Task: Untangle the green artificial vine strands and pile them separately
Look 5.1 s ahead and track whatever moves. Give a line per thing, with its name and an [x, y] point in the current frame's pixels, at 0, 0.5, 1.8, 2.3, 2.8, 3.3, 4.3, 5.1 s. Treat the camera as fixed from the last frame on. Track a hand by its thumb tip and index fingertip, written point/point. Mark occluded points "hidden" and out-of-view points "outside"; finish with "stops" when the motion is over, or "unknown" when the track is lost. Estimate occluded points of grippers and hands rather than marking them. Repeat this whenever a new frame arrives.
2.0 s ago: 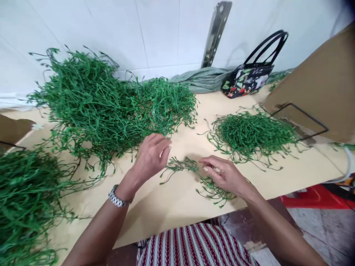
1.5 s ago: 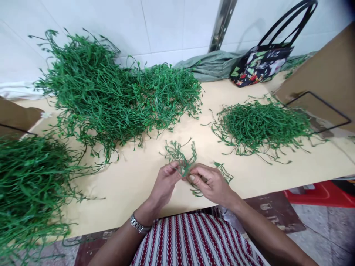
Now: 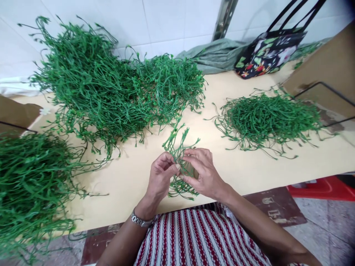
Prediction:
tangled green artificial vine bunch: [180, 163] [183, 164] [189, 168] [188, 174] [211, 208] [181, 167] [185, 168] [187, 165]
small green vine sprigs: hidden hidden hidden hidden hidden [207, 161] [192, 168] [190, 166]
left hand: [182, 165]/[175, 163] [179, 164]/[173, 162] [187, 172]/[183, 171] [187, 174]/[182, 179] [191, 195]/[188, 206] [186, 160]/[182, 160] [187, 170]/[182, 164] [182, 166]/[181, 165]
right hand: [181, 174]/[181, 160] [184, 180]/[180, 161] [190, 170]/[187, 171] [191, 173]/[192, 178] [206, 200]/[214, 204] [204, 163]/[201, 166] [189, 167]/[185, 168] [180, 171]/[182, 166]

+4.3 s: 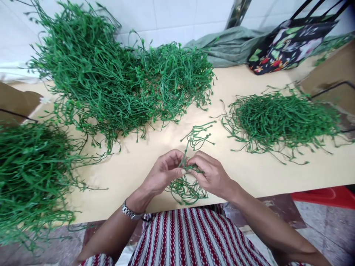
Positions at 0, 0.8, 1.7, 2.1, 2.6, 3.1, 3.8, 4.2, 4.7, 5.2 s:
tangled green artificial vine bunch: [188, 168] [190, 165] [185, 172] [190, 175] [195, 177] [166, 170] [174, 168] [183, 158] [194, 148] [189, 153]
small green vine sprigs: [195, 169] [193, 166] hidden hidden hidden [217, 153] [228, 153] hidden hidden hidden
left hand: [190, 172]/[185, 164] [185, 166]/[183, 165] [186, 172]/[181, 174] [191, 178]/[182, 183] [193, 182]/[188, 187] [170, 150]/[168, 155] [176, 150]/[173, 154] [181, 142]/[176, 143] [194, 137]/[191, 135] [195, 143]/[193, 140]
right hand: [192, 167]/[188, 168] [182, 172]/[184, 166] [192, 166]/[193, 171] [201, 170]/[194, 175] [208, 172]/[198, 178] [210, 155]/[208, 159] [217, 156]/[214, 156] [273, 96]/[280, 88] [286, 95]/[294, 86] [191, 151]/[189, 148]

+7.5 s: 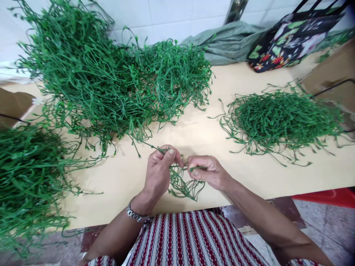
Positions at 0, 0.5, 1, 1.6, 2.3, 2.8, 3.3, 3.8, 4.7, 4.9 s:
tangled green artificial vine bunch: [179, 175] [179, 174] [183, 167] [182, 166] [179, 174] [184, 172] [186, 177] [184, 173] stops
left hand: [179, 149]/[183, 160] [179, 151]/[183, 157] [190, 168]/[185, 181] [187, 174]/[184, 183] [180, 163]/[177, 159] [185, 170]/[178, 175] [184, 183]/[174, 186] [187, 174]/[180, 166] [185, 172]/[183, 161] [185, 172]/[183, 163]

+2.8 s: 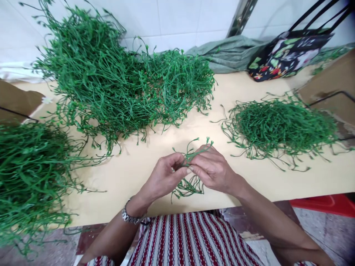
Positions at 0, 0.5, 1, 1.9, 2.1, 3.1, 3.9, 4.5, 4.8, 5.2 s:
tangled green artificial vine bunch: [189, 171] [191, 176] [189, 172] [189, 173] [188, 174] [187, 181] [183, 179] [182, 178] [182, 182] [178, 171]
small green vine sprigs: hidden hidden hidden hidden hidden hidden [192, 162] [191, 162] [190, 163] [234, 149]
left hand: [190, 169]/[183, 174] [189, 181]/[179, 184] [191, 173]/[185, 166] [189, 171]/[188, 161] [190, 171]/[188, 162] [187, 189]/[178, 191] [191, 160]/[184, 166] [186, 156]/[179, 158] [179, 151]/[172, 155] [186, 152]/[184, 153]
right hand: [192, 166]/[189, 169] [204, 177]/[204, 182] [191, 177]/[191, 169] [193, 172]/[193, 170] [190, 172]/[190, 173] [195, 191]/[200, 196] [190, 165]/[188, 169] [187, 167]/[184, 173] [187, 169]/[187, 179] [227, 153]/[220, 157]

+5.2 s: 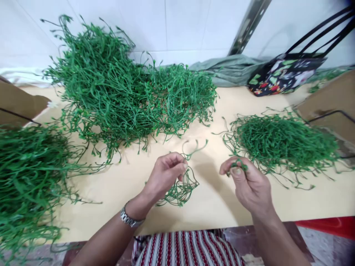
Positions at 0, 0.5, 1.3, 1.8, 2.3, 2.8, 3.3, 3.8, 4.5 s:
tangled green artificial vine bunch: [180, 185] [186, 186] [168, 198] [171, 185] [166, 181] [176, 165] [184, 173] [189, 179] [189, 179]
small green vine sprigs: [239, 166] [211, 166] [247, 152] hidden hidden hidden hidden hidden hidden
left hand: [189, 165]/[187, 166] [196, 177]/[196, 181] [187, 173]/[188, 181] [187, 146]/[183, 148] [179, 131]/[177, 137] [174, 126]/[172, 115] [183, 185]/[187, 189] [182, 187]/[189, 191] [188, 185]/[191, 191]
right hand: [232, 169]/[224, 173] [201, 182]/[195, 161] [243, 152]/[242, 154] unknown

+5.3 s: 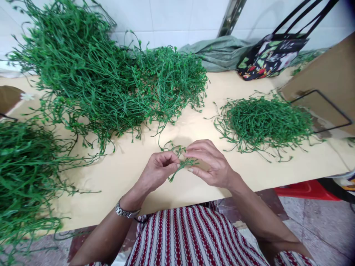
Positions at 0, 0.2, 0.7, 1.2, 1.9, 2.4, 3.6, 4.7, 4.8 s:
tangled green artificial vine bunch: [180, 160] [177, 160] [180, 159] [180, 160] [181, 159] [179, 157] [174, 154] [190, 168] [189, 167]
left hand: [182, 165]/[178, 168] [182, 165]/[178, 168] [182, 163]/[177, 166] [183, 166]/[178, 168] [182, 166]/[180, 169] [183, 168]/[181, 172] [184, 171]/[180, 176] [196, 168]/[195, 165] [193, 167]/[194, 164]
right hand: [189, 168]/[184, 158] [191, 164]/[185, 167] [190, 176]/[188, 171] [190, 163]/[187, 159] [190, 164]/[188, 164] [199, 164]/[195, 168] [195, 169]/[192, 168] [200, 164]/[200, 171] [199, 165]/[200, 172]

